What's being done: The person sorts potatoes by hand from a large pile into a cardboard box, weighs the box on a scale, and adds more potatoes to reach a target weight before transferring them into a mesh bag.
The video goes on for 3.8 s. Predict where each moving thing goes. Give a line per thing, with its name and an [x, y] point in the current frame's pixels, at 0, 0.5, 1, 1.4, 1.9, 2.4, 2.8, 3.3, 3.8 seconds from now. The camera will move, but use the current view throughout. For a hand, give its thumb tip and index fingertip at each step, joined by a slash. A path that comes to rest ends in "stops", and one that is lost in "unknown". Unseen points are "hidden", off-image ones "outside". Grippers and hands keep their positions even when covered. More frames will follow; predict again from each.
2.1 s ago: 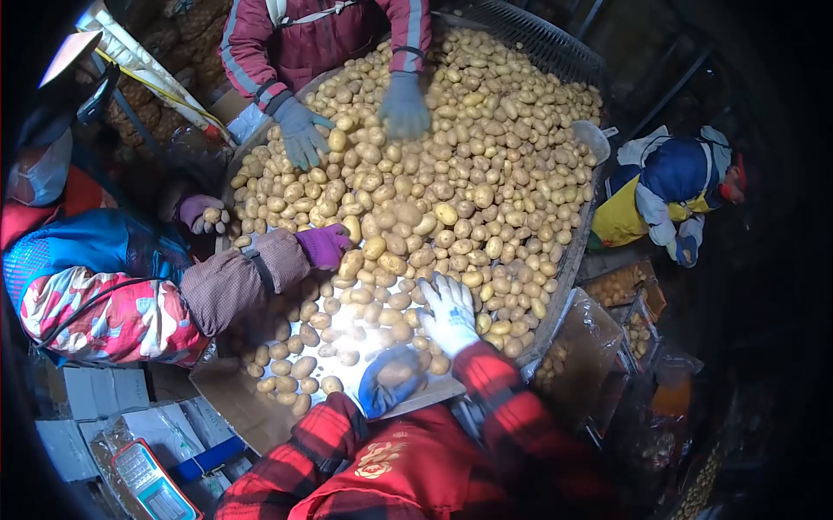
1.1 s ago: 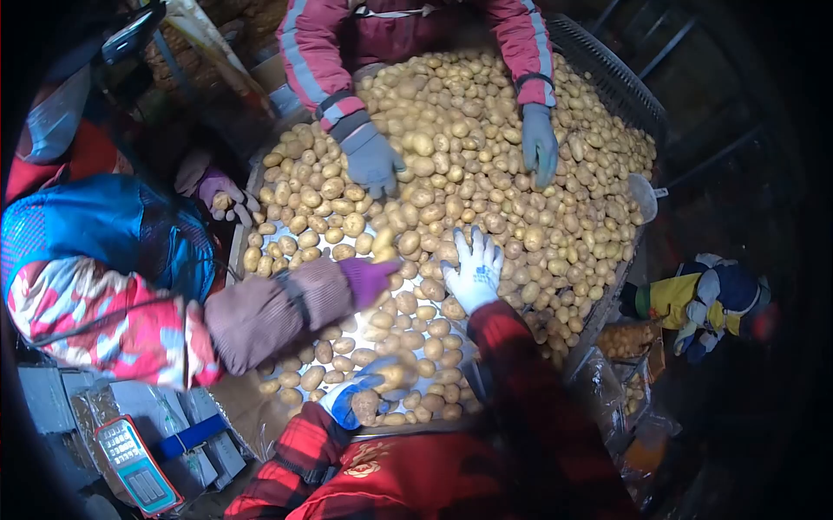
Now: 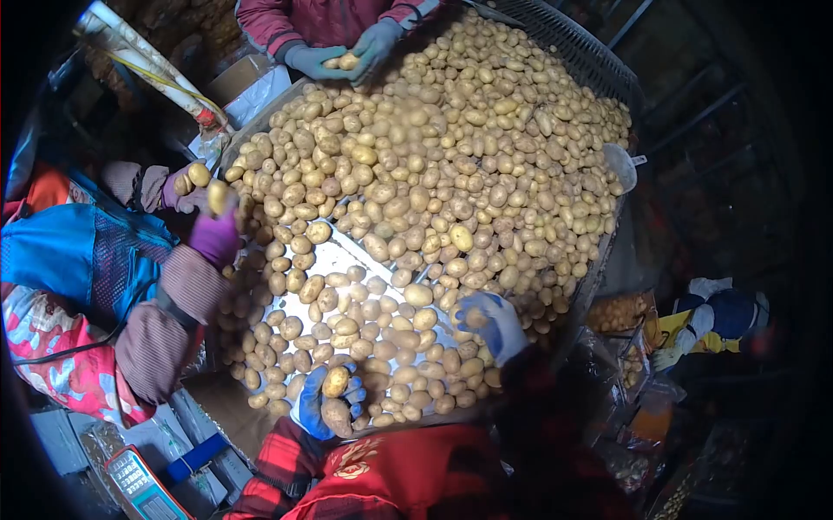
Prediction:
pair of potatoes, one brown and one yellow: [336, 400] [336, 384] [330, 391] [388, 419] [460, 449] [602, 451] hidden hidden hidden
yellow potatoes: [474, 317] [373, 265] [372, 282] [541, 435] hidden hidden hidden hidden hidden
left hand: [318, 367]/[353, 367] [311, 356]/[344, 345] [322, 371]/[346, 355] [395, 395]/[421, 393] [470, 454]/[473, 426] [510, 476]/[525, 447] [435, 416]/[439, 385] [341, 410]/[335, 382] [363, 425]/[365, 402]
right hand: [461, 307]/[455, 298] [372, 283]/[376, 253] [371, 302]/[365, 282] [548, 442]/[536, 427] [478, 442]/[448, 445] [615, 452]/[608, 445] [491, 407]/[512, 379] [386, 403]/[390, 371] [407, 293]/[409, 280]

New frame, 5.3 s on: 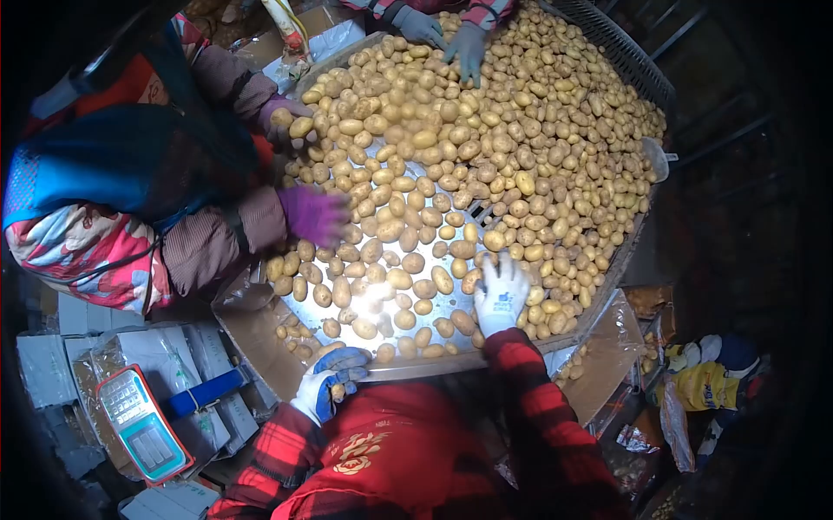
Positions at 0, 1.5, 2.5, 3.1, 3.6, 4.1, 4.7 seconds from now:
handful of small potatoes: [337, 391] [345, 363] [311, 365] [349, 376] [331, 386] [318, 388] [341, 376]
left hand: [346, 372]/[353, 347] [341, 337]/[363, 333] [294, 335]/[318, 345] [348, 343]/[375, 355] [326, 351]/[353, 365] [307, 356]/[335, 363] [338, 344]/[365, 355]
right hand: [474, 284]/[481, 255] [376, 323]/[375, 315] [387, 261]/[391, 237] [513, 339]/[533, 318] [376, 329]/[370, 309] [410, 338]/[408, 323] [436, 294]/[462, 264]

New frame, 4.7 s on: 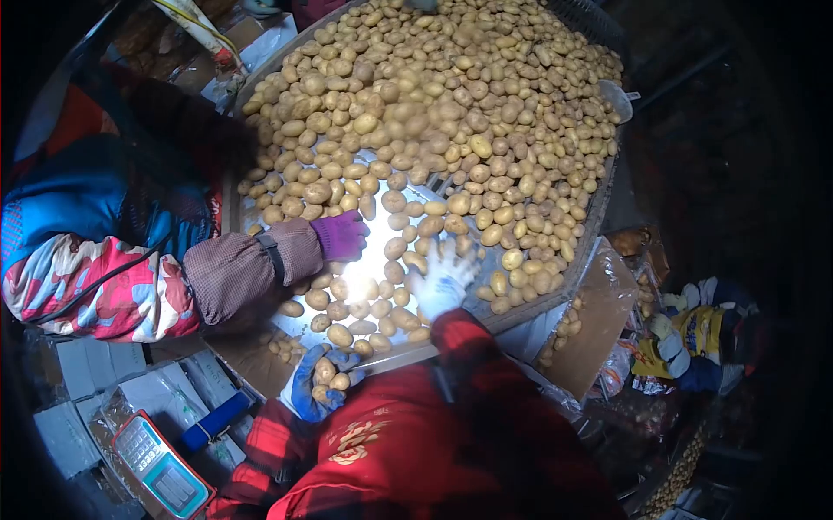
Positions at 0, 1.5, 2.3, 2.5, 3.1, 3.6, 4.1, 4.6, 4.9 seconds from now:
handful of small potatoes: [328, 380] [329, 366] [474, 340] [537, 342] [609, 366] [640, 348] [631, 368] [616, 456] [614, 463]
left hand: [318, 349]/[348, 354] [312, 347]/[343, 334] [468, 311]/[485, 310] [537, 314]/[550, 328] [619, 349]/[612, 359] [644, 340]/[644, 352] [636, 365]/[633, 368] [624, 443]/[623, 447] [623, 449]/[624, 451]
right hand: [409, 277]/[429, 242] [438, 325]/[434, 316] [541, 350]/[532, 339] [582, 369]/[574, 357] [614, 377]/[593, 366] [602, 420]/[598, 413] [560, 435]/[558, 433] [575, 484]/[567, 477] [573, 471]/[578, 461]

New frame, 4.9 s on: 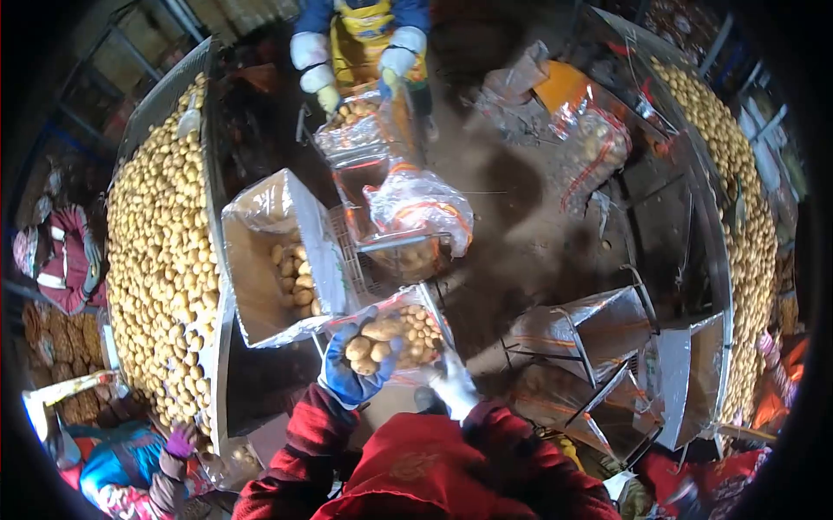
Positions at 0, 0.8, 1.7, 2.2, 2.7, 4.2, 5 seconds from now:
handful of small potatoes: [371, 346] [339, 331] [359, 324] hidden hidden hidden hidden
clear plastic bag of large potatoes: [357, 123] [357, 123] [357, 123] [357, 123] [357, 123] [390, 123] [429, 119]
left hand: [347, 327]/[374, 316] [311, 336]/[316, 309] [336, 342]/[332, 317] [362, 149]/[343, 155] [359, 142]/[337, 137] [390, 131]/[384, 134] [400, 105]/[376, 112]
right hand: [426, 366]/[434, 344] [366, 326]/[343, 311] [358, 296]/[339, 291] [357, 143]/[346, 157] [357, 152]/[344, 169] [426, 131]/[433, 128] [461, 129]/[471, 129]

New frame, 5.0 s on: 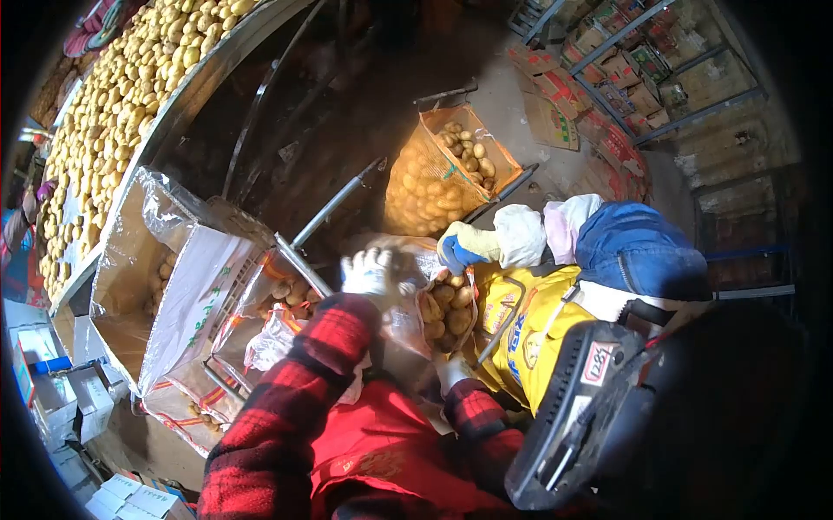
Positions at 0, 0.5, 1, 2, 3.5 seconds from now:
clear plastic bag of large potatoes: [429, 308] [418, 289] [424, 283] [419, 279] [391, 272]
left hand: [410, 289]/[388, 251] [424, 246]/[416, 225] [412, 226]/[411, 214] [437, 226]/[439, 220] [392, 199]/[395, 194]
right hand: [434, 356]/[448, 357] [409, 344]/[408, 350] [413, 350]/[405, 351] [437, 336]/[433, 329] [420, 347]/[422, 341]

